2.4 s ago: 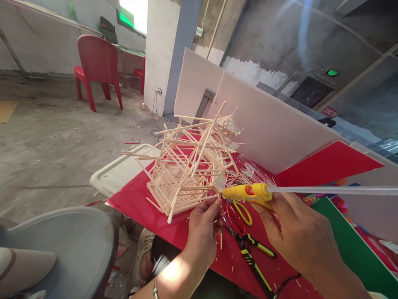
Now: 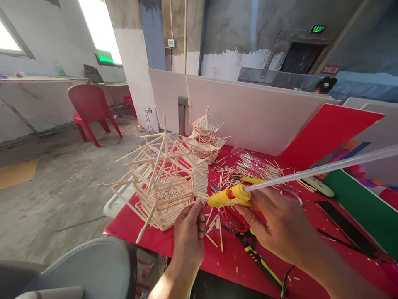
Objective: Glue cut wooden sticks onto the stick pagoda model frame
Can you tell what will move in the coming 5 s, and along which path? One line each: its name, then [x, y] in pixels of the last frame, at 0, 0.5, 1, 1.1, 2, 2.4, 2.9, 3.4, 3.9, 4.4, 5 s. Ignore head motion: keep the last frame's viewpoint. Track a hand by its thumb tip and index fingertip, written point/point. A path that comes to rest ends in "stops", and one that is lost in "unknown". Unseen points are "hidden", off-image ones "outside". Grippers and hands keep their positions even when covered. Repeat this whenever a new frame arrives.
yellow hot glue gun: [235, 197] [233, 197] [233, 197] [232, 196] [234, 196] [236, 195] [234, 194] [234, 196] [253, 199] [235, 180] [227, 182]
left hand: [202, 199]/[200, 211] [203, 199]/[200, 212] [202, 200]/[199, 212] [202, 199]/[198, 212] [202, 201]/[199, 211] [204, 203]/[199, 213] [204, 201]/[199, 213] [204, 200]/[198, 212] [206, 198]/[200, 208] [210, 202]/[204, 210] [212, 201]/[206, 205]
right hand: [242, 205]/[242, 199] [240, 205]/[239, 199] [238, 205]/[238, 196] [238, 205]/[238, 197] [240, 205]/[238, 197] [242, 206]/[241, 197] [240, 204]/[238, 194] [240, 205]/[238, 196] [259, 211]/[254, 200] [243, 189]/[240, 185] [232, 189]/[230, 186]

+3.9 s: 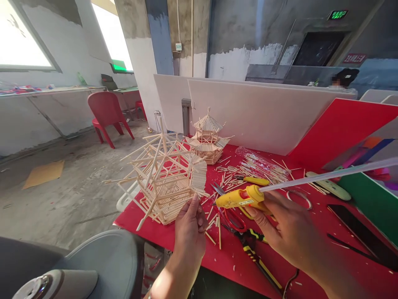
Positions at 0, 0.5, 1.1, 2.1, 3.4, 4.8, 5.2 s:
yellow hot glue gun: [245, 198] [229, 179] [222, 180] [227, 179] [247, 194] [235, 189] [227, 188]
left hand: [200, 195]/[196, 205] [204, 199]/[200, 207] [206, 198]/[202, 202] [202, 192]/[200, 203] [202, 199]/[191, 198] [203, 198]/[194, 195] [200, 198]/[199, 205]
right hand: [250, 209]/[246, 198] [235, 187]/[234, 184] [226, 187]/[226, 185] [231, 187]/[230, 185] [249, 205]/[248, 204] [238, 201]/[236, 195] [230, 200]/[231, 192]

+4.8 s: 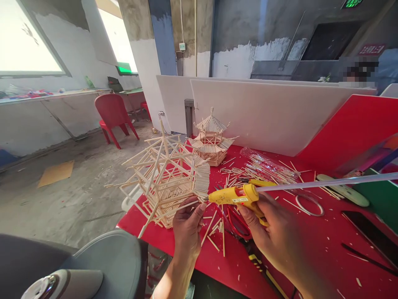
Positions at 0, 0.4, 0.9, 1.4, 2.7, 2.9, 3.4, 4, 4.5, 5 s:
yellow hot glue gun: [240, 196] [228, 196] [218, 197] [218, 197] [213, 197] [213, 197] [214, 197] [214, 200] [215, 204] [212, 202]
left hand: [206, 204]/[197, 200] [202, 204]/[202, 211] [202, 203]/[203, 208] [202, 204]/[203, 208] [201, 205]/[202, 209] [201, 205]/[202, 209] [202, 205]/[202, 210] [200, 207]/[201, 209] stops
right hand: [242, 209]/[241, 202] [234, 208]/[235, 199] [228, 205]/[232, 199] [226, 200]/[234, 195] [230, 198]/[229, 194] [230, 198]/[229, 195] [231, 198]/[231, 196] [231, 200]/[231, 196] [232, 203]/[234, 200] [228, 202]/[233, 199]

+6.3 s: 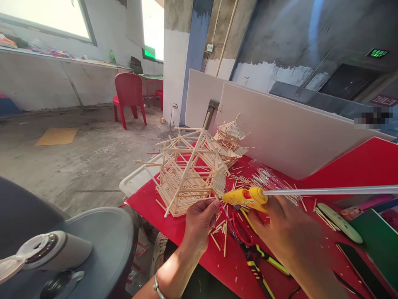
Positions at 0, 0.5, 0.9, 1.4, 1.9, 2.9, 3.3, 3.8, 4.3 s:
yellow hot glue gun: [249, 199] [320, 254] [320, 262] [321, 273] stops
thin wooden stick: [207, 199] [212, 196] [215, 194] [214, 196] [208, 195] stops
left hand: [221, 200]/[220, 204] [223, 199]/[220, 203] [227, 197]/[222, 204] [228, 197]/[222, 202] [220, 191]/[215, 196] [222, 189]/[214, 192] stops
right hand: [256, 203]/[260, 200] [309, 261]/[323, 277] unknown

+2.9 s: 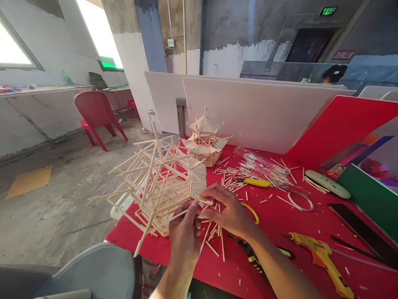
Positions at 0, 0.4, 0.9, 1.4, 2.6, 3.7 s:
scissors with red and yellow handles: [243, 210] [243, 210] [243, 210] [243, 210] [243, 210] [231, 205]
thin wooden stick: [185, 212] [185, 211] [184, 212] [184, 212] [183, 213] [208, 214]
left hand: [198, 202]/[194, 204] [198, 201]/[196, 204] [198, 202]/[196, 206] [198, 201]/[196, 205] [198, 202]/[195, 205] [202, 214]/[199, 212]
right hand: [201, 212]/[199, 199] [204, 210]/[202, 198] [207, 212]/[204, 212] [203, 209]/[202, 214] [206, 210]/[207, 211] [236, 217]/[237, 205]

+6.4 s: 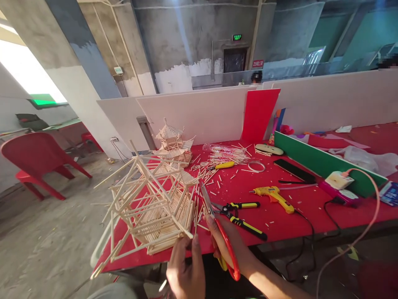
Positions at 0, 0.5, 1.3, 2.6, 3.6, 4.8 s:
unfinished stick pagoda frame: [152, 205] [152, 208] [152, 208] [144, 204] [141, 197] [141, 197]
scissors with red and yellow handles: [216, 228] [213, 230] [211, 231] [218, 179] stops
left hand: [196, 240]/[196, 240] [199, 209]/[199, 201] [197, 209]/[200, 199] [179, 224]/[180, 222] [165, 229]/[170, 232] [188, 224]/[191, 226]
right hand: [207, 222]/[207, 231] [203, 220]/[200, 225] [200, 221]/[196, 219] [206, 189]/[202, 187] [202, 193]/[200, 194] [210, 175]/[210, 178]

